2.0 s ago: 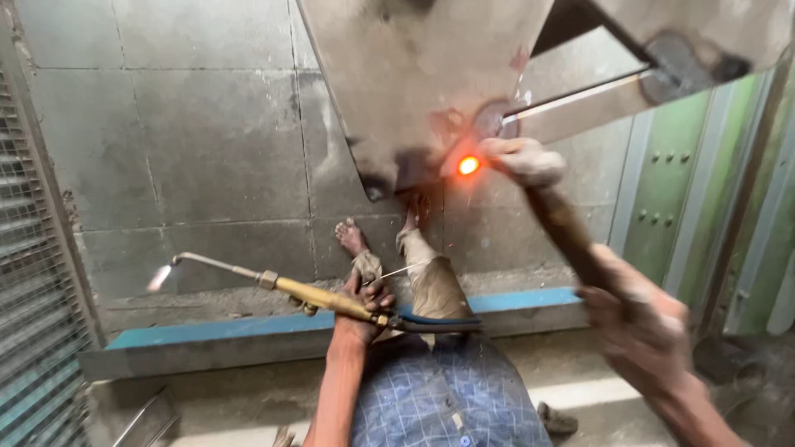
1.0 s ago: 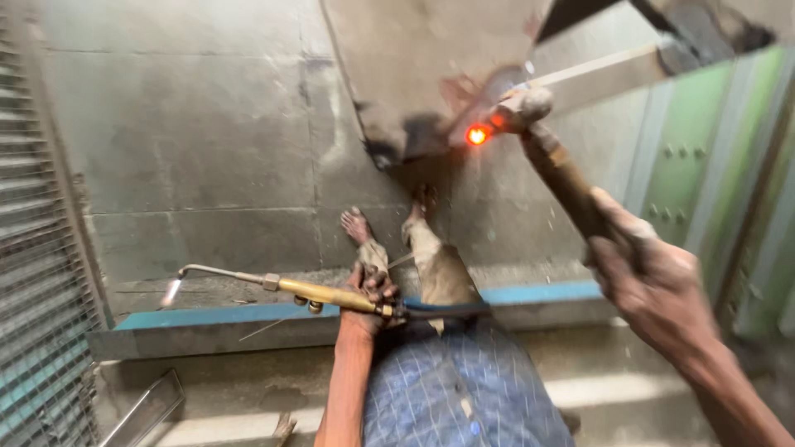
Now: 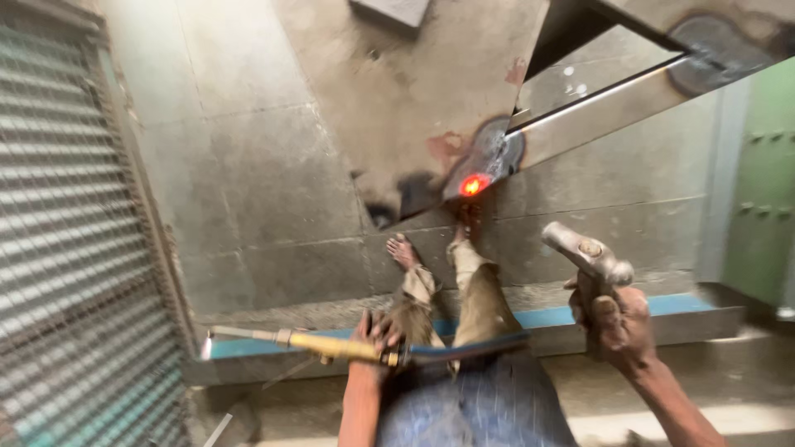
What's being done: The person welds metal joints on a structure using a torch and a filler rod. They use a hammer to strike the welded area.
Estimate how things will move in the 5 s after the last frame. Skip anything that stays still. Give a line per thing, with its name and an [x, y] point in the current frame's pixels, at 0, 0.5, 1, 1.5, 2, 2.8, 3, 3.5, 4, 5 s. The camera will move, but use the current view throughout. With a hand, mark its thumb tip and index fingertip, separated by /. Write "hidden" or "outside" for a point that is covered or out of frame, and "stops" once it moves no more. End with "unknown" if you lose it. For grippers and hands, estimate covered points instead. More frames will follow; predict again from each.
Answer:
ball-peen hammer with wooden handle: [596, 283] [501, 258] [490, 229] [556, 244] [535, 194] [636, 89] [681, 42] stops
brass gas welding torch: [304, 341] [272, 372] [280, 372] [299, 356] [301, 356] [323, 346] [338, 340] [407, 329] [553, 303] [519, 320]
long thin filler rod: [325, 354] [322, 361] [319, 367] [341, 352] [343, 351] [362, 345] [344, 360] [335, 377] [258, 347] [224, 336]
left hand: [378, 315]/[395, 321] [330, 334]/[340, 345] [336, 341]/[345, 352] [354, 326]/[364, 336] [358, 321]/[364, 331] [378, 308]/[389, 329] [391, 306]/[409, 306] [378, 319]/[389, 305] [258, 348]/[265, 340] [286, 310]/[280, 296]
right hand: [602, 296]/[574, 290] [492, 222]/[486, 218] [495, 222]/[495, 211] [561, 262]/[569, 222] [568, 234]/[549, 191] [571, 146]/[552, 102] [417, 328]/[397, 300] [439, 351]/[415, 321] [546, 331]/[545, 314] [507, 338]/[512, 324]

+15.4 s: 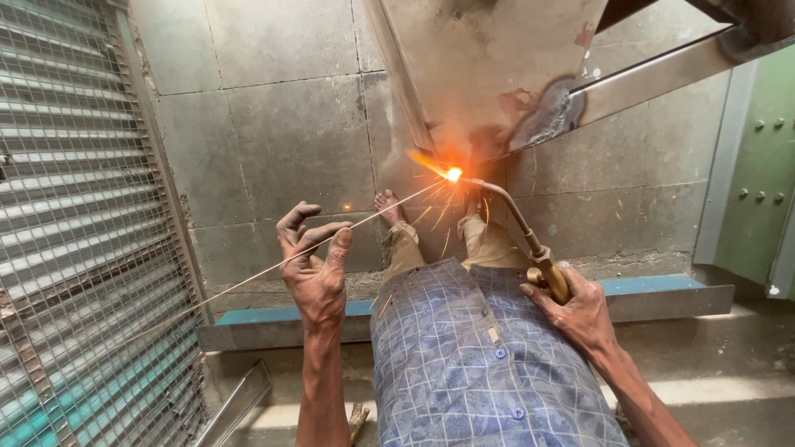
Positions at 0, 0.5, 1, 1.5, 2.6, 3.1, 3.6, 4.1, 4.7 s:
brass gas welding torch: [545, 266] [547, 268] [547, 267] [547, 267] [553, 271] [552, 269] [549, 269] [550, 270] [579, 264]
long thin filler rod: [292, 258] [288, 263] [303, 235] [303, 232] [263, 241] [257, 242] [259, 240] stops
left hand: [353, 236]/[345, 226] [351, 235]/[344, 226] [343, 221]/[342, 218] [329, 222]/[329, 218] [311, 221]/[309, 218] [303, 222]/[299, 218] [303, 221]/[299, 217] [305, 220]/[300, 215] [312, 224]/[311, 219]
right hand: [526, 292]/[536, 273] [525, 293]/[537, 276] [526, 295]/[538, 278] [525, 296]/[538, 277] [531, 297]/[543, 284] [527, 295]/[542, 282] [526, 294]/[539, 283] [526, 297]/[540, 282] [556, 282]/[566, 283]

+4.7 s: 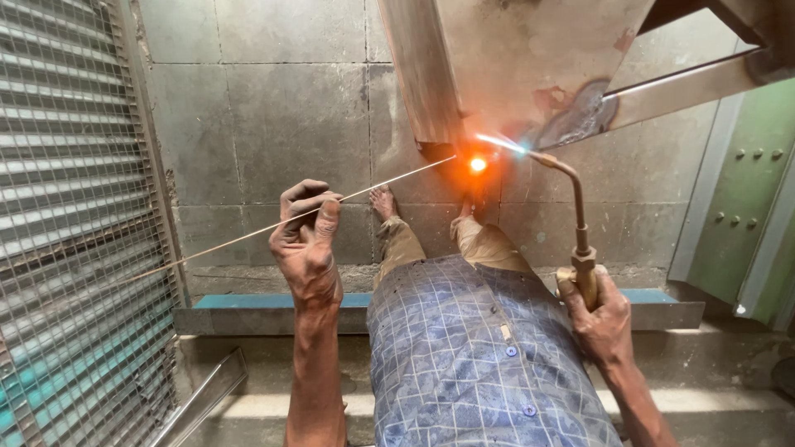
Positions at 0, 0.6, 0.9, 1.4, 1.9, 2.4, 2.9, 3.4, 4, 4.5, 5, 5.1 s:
brass gas welding torch: [584, 269] [561, 272] [557, 269] [564, 271] [563, 273] [563, 269] [562, 269] [561, 268] [560, 300] [451, 292] stops
long thin filler rod: [283, 222] [290, 217] [289, 218] [286, 218] [286, 219] [289, 219] [288, 219] [286, 219] [282, 241] [231, 146] [215, 166] [209, 165]
left hand: [334, 207]/[332, 202] [336, 204]/[332, 198] [334, 204]/[331, 199] [334, 203]/[332, 199] [335, 203]/[332, 200] [334, 205]/[330, 200] [334, 206]/[331, 202] [333, 204]/[330, 201] [357, 210]/[356, 210] [363, 160]/[362, 150] stops
right hand: [561, 285]/[569, 287] [547, 291]/[554, 284] [545, 291]/[550, 284] [549, 291]/[555, 284] [549, 292]/[554, 282] [548, 290]/[554, 283] [547, 289]/[553, 282] [546, 289]/[552, 274] [546, 305]/[546, 290] [434, 300]/[446, 292] [424, 299]/[440, 293] [425, 300]/[443, 295]

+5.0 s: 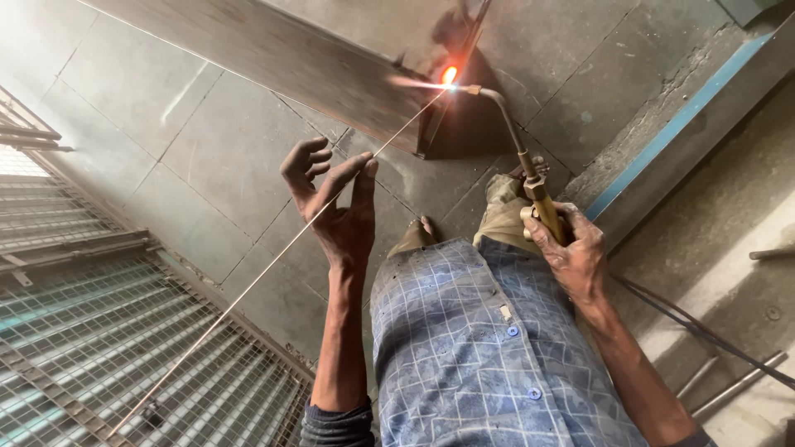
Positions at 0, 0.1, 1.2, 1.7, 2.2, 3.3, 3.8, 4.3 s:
brass gas welding torch: [540, 200] [541, 196] [551, 190] stops
long thin filler rod: [280, 257] [276, 260] [314, 253] [318, 252] [306, 257] [305, 242] [298, 242] [297, 255]
left hand: [374, 164]/[365, 155] [371, 162]/[362, 154] [383, 169]/[375, 164] [388, 172]/[380, 166] [386, 166]/[378, 162] [368, 164]/[360, 159] [362, 164]/[354, 158] [387, 165]/[376, 156]
right hand: [529, 223]/[539, 208] [530, 223]/[542, 208] [544, 216]/[550, 204] [544, 216]/[550, 201] [542, 215]/[551, 201] [544, 215]/[557, 199] stops

